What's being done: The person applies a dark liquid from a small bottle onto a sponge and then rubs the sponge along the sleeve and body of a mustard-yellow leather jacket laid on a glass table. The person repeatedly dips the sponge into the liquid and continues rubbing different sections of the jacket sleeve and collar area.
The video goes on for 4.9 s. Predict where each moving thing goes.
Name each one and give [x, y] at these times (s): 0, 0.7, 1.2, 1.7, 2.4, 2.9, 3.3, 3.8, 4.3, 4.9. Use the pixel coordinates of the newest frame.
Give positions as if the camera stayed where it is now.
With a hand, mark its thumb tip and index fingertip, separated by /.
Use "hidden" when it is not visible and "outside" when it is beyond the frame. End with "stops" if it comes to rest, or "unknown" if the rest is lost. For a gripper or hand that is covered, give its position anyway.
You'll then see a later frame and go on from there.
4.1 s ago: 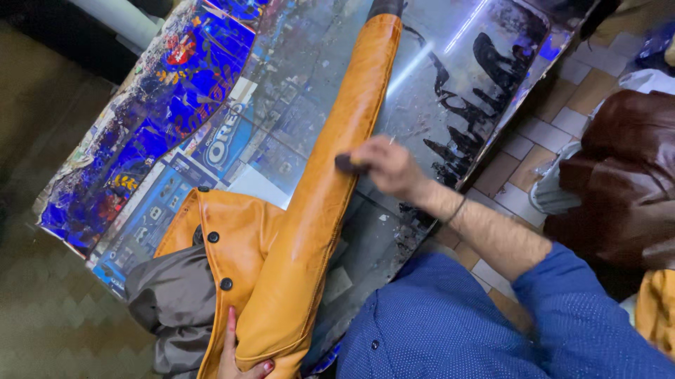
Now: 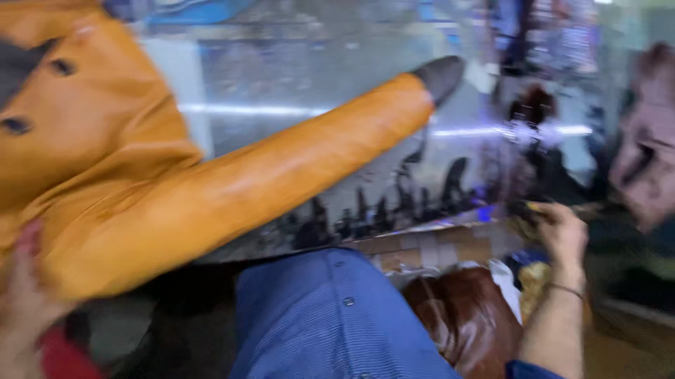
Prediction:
mustard-yellow leather jacket: [116, 189] [54, 232] [39, 205] [37, 183] [53, 186] [77, 196] [75, 201] [77, 207] [86, 206] [98, 207]
dark-stained sponge: [524, 214] [446, 208] [381, 203] [189, 216] [153, 209] [146, 235] [237, 228] [146, 292] [246, 255] [257, 201]
left hand: [102, 289]/[29, 228] [142, 295]/[96, 272] [80, 264]/[40, 181] [47, 244]/[47, 141] [71, 256]/[55, 154] [86, 273]/[50, 183] [103, 288]/[55, 219] [103, 293]/[33, 257] [106, 299]/[40, 258] [118, 299]/[52, 266]

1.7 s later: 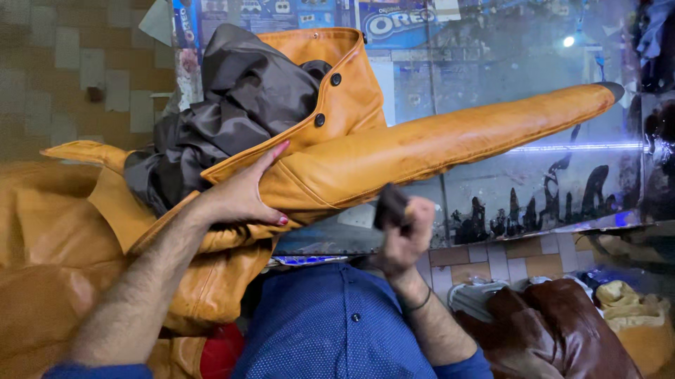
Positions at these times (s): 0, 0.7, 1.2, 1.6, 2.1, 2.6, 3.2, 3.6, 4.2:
mustard-yellow leather jacket: [280, 174] [284, 177] [294, 187] [293, 190] [300, 195] [298, 196] stops
dark-stained sponge: [391, 206] [388, 196] [369, 219] [441, 217] [345, 270] [419, 245] [438, 197] [363, 221] [369, 263]
left hand: [284, 223]/[286, 141] [290, 235]/[286, 152] [290, 252]/[283, 175] [298, 267]/[292, 203] [299, 271]/[292, 231] [295, 278]/[288, 233] [301, 279]/[288, 242] [298, 278]/[289, 242] [299, 296]/[288, 242]
right hand: [389, 220]/[397, 212] [378, 211]/[381, 195] [378, 229]/[383, 211] [407, 230]/[414, 218] [382, 271]/[382, 253] [406, 258]/[413, 242] [422, 210]/[429, 198] [391, 220]/[392, 198] [397, 265]/[405, 249]

